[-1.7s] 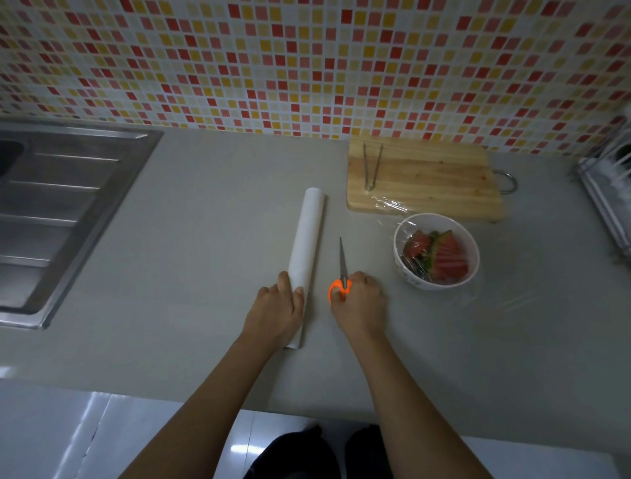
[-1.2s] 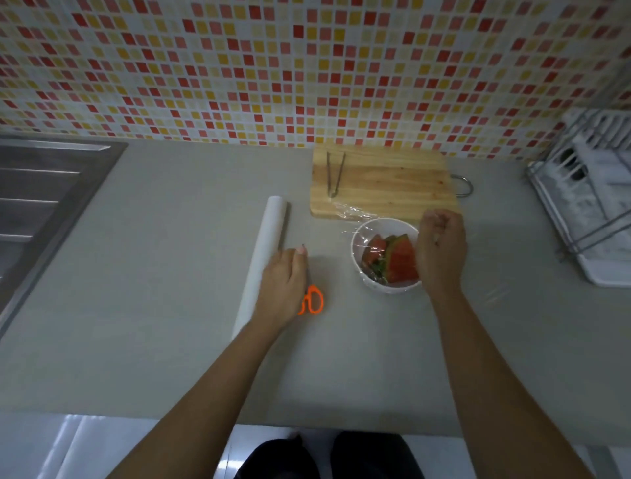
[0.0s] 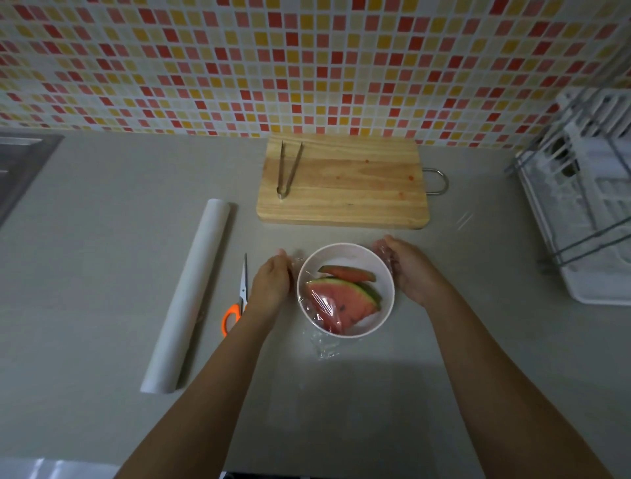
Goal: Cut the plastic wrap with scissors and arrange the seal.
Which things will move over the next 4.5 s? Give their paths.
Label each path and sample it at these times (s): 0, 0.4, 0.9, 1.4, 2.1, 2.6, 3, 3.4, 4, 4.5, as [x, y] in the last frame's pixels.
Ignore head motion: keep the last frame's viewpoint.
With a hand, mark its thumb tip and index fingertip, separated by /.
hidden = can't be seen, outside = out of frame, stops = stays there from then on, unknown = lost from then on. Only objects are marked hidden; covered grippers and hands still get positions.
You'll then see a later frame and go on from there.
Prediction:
left hand: [276, 245]/[294, 268] [313, 241]/[304, 262] [312, 236]/[314, 255] [312, 233]/[316, 247] [310, 251]/[326, 239] [315, 252]/[327, 249] [304, 252]/[311, 232] [300, 252]/[321, 242] [313, 242]/[326, 228] [304, 238]/[315, 231]
right hand: [386, 233]/[370, 247] [381, 239]/[367, 254] [385, 236]/[374, 248] [390, 231]/[373, 230] [383, 256]/[370, 237] [427, 235]/[401, 252] [395, 258]/[381, 239] [396, 262]/[365, 261] [386, 239]/[365, 228] [412, 253]/[409, 249]

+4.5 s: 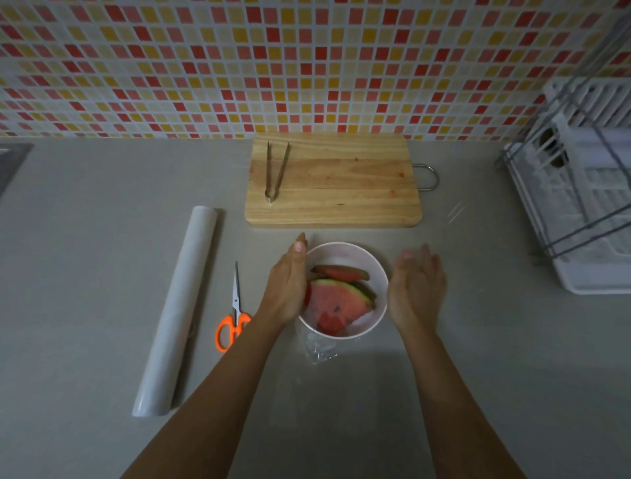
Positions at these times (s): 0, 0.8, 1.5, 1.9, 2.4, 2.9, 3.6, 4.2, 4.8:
white bowl of watermelon slices: [342, 289] [339, 290] [340, 291] [338, 291] [335, 293] [334, 293] [334, 292] [335, 312] [334, 311]
clear sheet of plastic wrap: [340, 292] [338, 293] [339, 294] [337, 294] [333, 296] [333, 296] [333, 295] [334, 312] [333, 311]
left hand: [296, 245]/[307, 235] [326, 233]/[340, 244] [299, 255]/[315, 243] [294, 254]/[315, 252] [291, 252]/[311, 258] [304, 259]/[312, 231] [270, 267]/[277, 252] [301, 297]/[288, 257] [284, 288]/[259, 270]
right hand: [407, 254]/[404, 248] [391, 248]/[350, 266] [403, 248]/[352, 261] [386, 234]/[343, 260] [360, 243]/[356, 288] [341, 273]/[352, 233] [360, 258]/[371, 234] [362, 267]/[355, 244] [350, 276]/[354, 251]

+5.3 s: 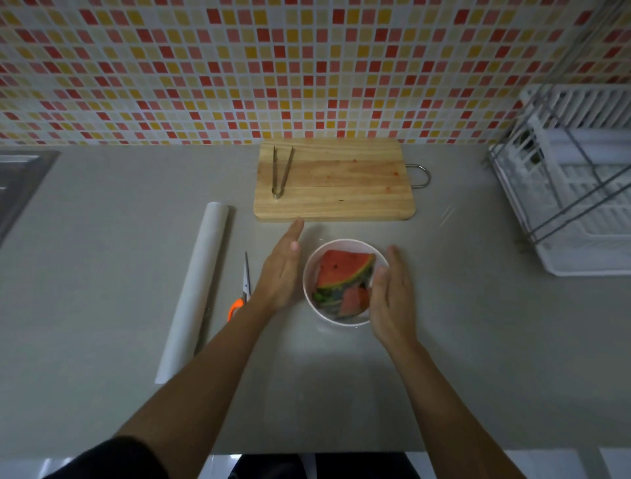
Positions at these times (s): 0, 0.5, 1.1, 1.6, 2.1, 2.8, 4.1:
white bowl of watermelon slices: [347, 282] [346, 281] [352, 280] [354, 279] [345, 282] [334, 273] [329, 272]
clear sheet of plastic wrap: [347, 281] [346, 280] [352, 279] [354, 277] [345, 281] [334, 271] [329, 269]
left hand: [297, 239]/[302, 222] [323, 234]/[345, 238] [321, 223]/[348, 254] [325, 211]/[345, 254] [267, 238]/[297, 240] [284, 266]/[289, 251] [275, 255]/[304, 256]
right hand: [380, 264]/[381, 245] [391, 254]/[371, 243] [399, 252]/[373, 251] [400, 253]/[373, 257] [407, 257]/[396, 241] [376, 240]/[354, 237] [372, 248]/[353, 266]

